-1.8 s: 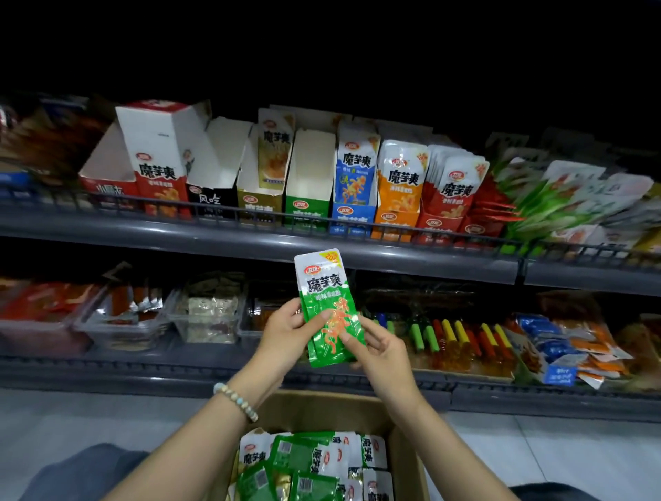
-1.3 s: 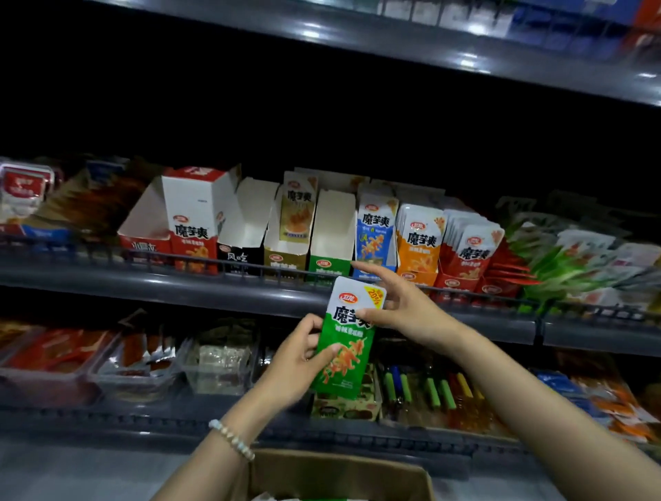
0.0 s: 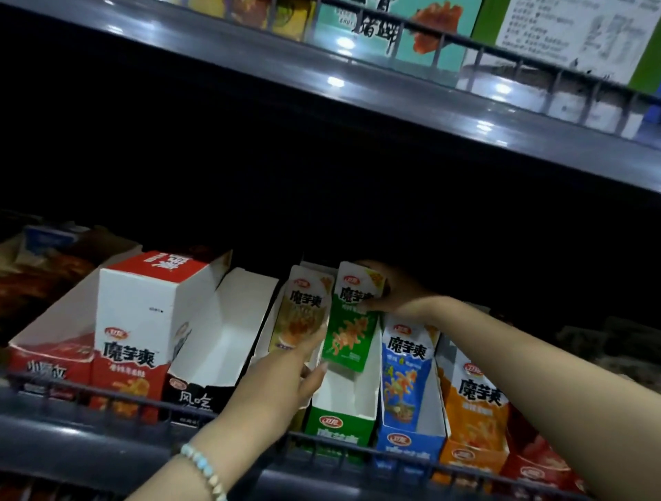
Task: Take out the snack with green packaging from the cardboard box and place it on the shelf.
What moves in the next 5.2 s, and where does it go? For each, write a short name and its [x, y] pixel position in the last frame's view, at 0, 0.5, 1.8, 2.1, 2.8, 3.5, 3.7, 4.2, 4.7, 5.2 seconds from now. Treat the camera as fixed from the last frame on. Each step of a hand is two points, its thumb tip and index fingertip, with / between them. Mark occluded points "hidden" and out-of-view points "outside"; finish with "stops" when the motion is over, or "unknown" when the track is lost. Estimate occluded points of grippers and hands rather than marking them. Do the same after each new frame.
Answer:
green snack packet: [352, 316] [349, 328] [354, 336] stops
left hand: [326, 355]/[331, 311] [325, 358]/[328, 314] outside outside outside outside outside outside outside outside
right hand: [356, 302]/[355, 259] [351, 304]/[345, 265] outside outside outside outside outside outside outside outside

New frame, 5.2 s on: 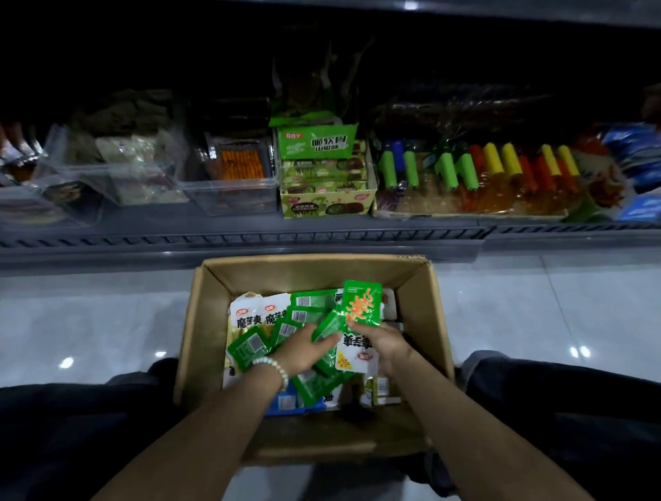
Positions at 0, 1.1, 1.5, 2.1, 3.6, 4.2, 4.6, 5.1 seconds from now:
small bunch of green snack packets: [344, 336] [344, 224] [357, 199] [348, 152] outside hidden hidden outside
left hand: [347, 333]/[324, 321] [306, 163]/[332, 179] [376, 158]/[331, 148] [321, 113]/[364, 148] [337, 120]/[338, 49] unknown
right hand: [339, 313]/[360, 321] [443, 134]/[437, 157] [360, 186]/[358, 192] [375, 160]/[353, 148] [362, 81]/outside unknown

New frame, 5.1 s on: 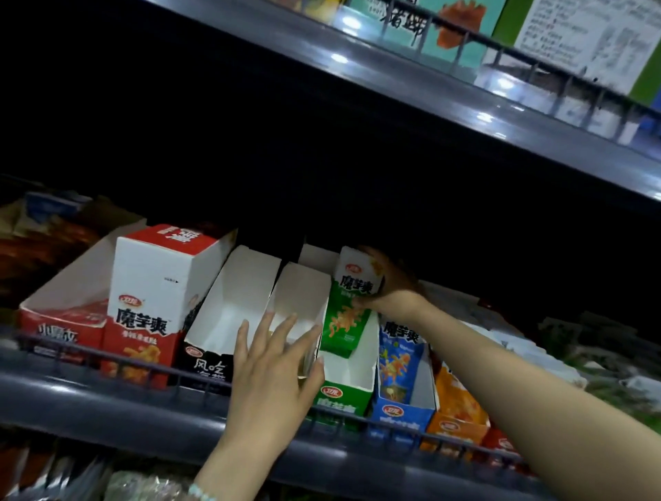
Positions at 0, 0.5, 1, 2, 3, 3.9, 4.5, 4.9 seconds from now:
small bunch of green snack packets: [350, 302] [342, 328] stops
yellow snack packet: hidden [275, 351] hidden hidden [283, 339] [313, 293] [309, 302] [286, 349]
left hand: [323, 355]/[321, 330] [293, 361]/[266, 284] [270, 380]/[269, 304] [273, 381]/[268, 308] [284, 370]/[268, 339] [284, 301]/[274, 297] [282, 332]/[299, 331] [241, 298]/[313, 323]
right hand: [349, 301]/[359, 245] [289, 281]/[282, 282] [259, 382]/[263, 391] [261, 261]/[272, 307] [232, 276]/[267, 306] [302, 268]/[306, 268] [319, 251]/[308, 274] [286, 312]/[267, 313]

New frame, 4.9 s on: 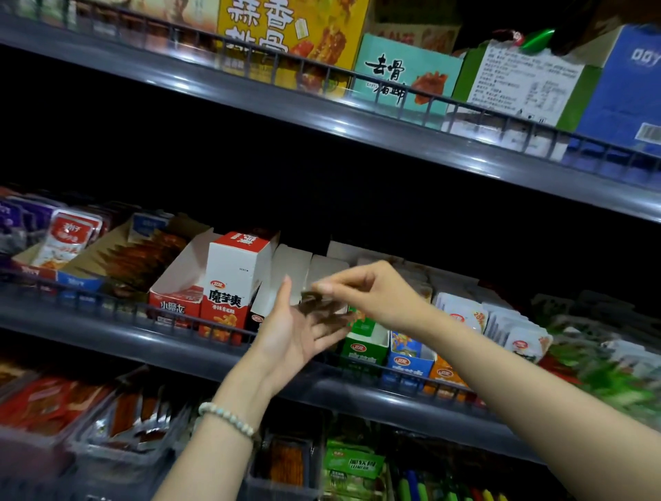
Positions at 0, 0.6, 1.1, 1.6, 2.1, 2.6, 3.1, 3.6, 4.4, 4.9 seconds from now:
yellow snack packet: [322, 303] [338, 298] [349, 238] [330, 273] [327, 279] stops
left hand: [291, 278]/[338, 294] [325, 294]/[331, 282] [310, 289]/[299, 269] [303, 305]/[303, 275] [302, 306]/[304, 272] [302, 305]/[306, 271] [327, 297]/[320, 266] outside/[350, 464] outside outside
right hand: [321, 283]/[309, 285] [350, 280]/[356, 249] [360, 228]/[370, 204] [339, 250]/[338, 237] [338, 252]/[335, 246] [337, 252]/[335, 244] [351, 258]/[353, 247] [419, 496]/[425, 440] outside outside

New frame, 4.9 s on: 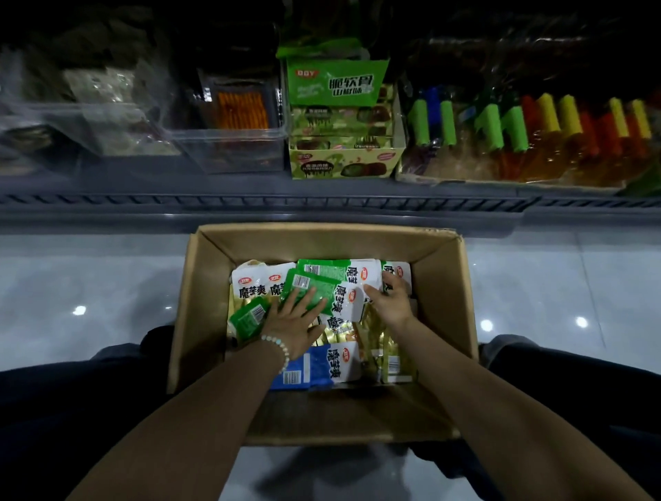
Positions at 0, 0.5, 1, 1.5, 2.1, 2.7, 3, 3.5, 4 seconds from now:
thick bunch of green snack packets: [328, 291] [334, 287] [339, 306] [385, 301] [408, 231] [422, 183] [417, 215] [397, 241] [289, 138]
left hand: [326, 323]/[326, 294] [332, 306]/[335, 277] [341, 309]/[328, 286] [413, 307]/[396, 276] [387, 145]/[397, 166] outside/[339, 62] [490, 157]/[385, 130] unknown
right hand: [365, 286]/[379, 274] [353, 292]/[360, 283] [363, 286]/[361, 282] [409, 221]/[415, 203] [446, 151]/[414, 144] [473, 103]/[446, 99] [458, 127]/[436, 85] [493, 34]/[397, 29] unknown

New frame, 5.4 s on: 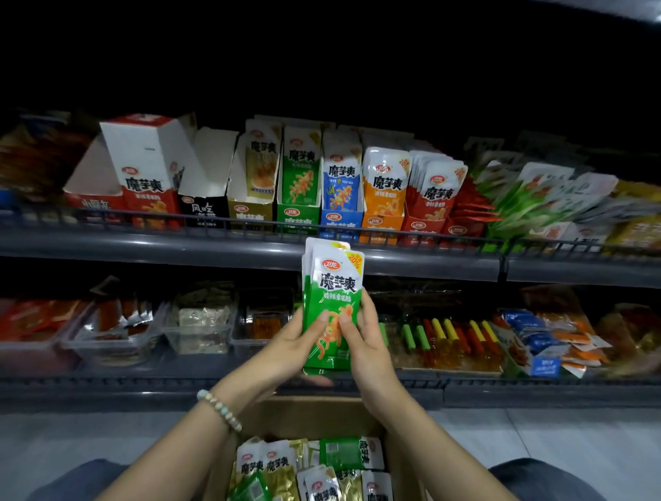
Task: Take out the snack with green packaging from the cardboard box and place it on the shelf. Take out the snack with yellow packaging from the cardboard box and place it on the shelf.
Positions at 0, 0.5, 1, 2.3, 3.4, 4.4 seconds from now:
thick bunch of green snack packets: [332, 305] [318, 252] [297, 189] [306, 177] [302, 171] hidden
left hand: [330, 313]/[336, 299] [311, 265]/[314, 238] [287, 176]/[290, 161] [287, 185]/[280, 146] [319, 396]/[307, 363] outside/[294, 481]
right hand: [339, 314]/[343, 284] [312, 224]/[357, 150] [299, 189]/[300, 119] [298, 175]/[303, 138] [358, 407]/[361, 362] [342, 495]/[364, 476]

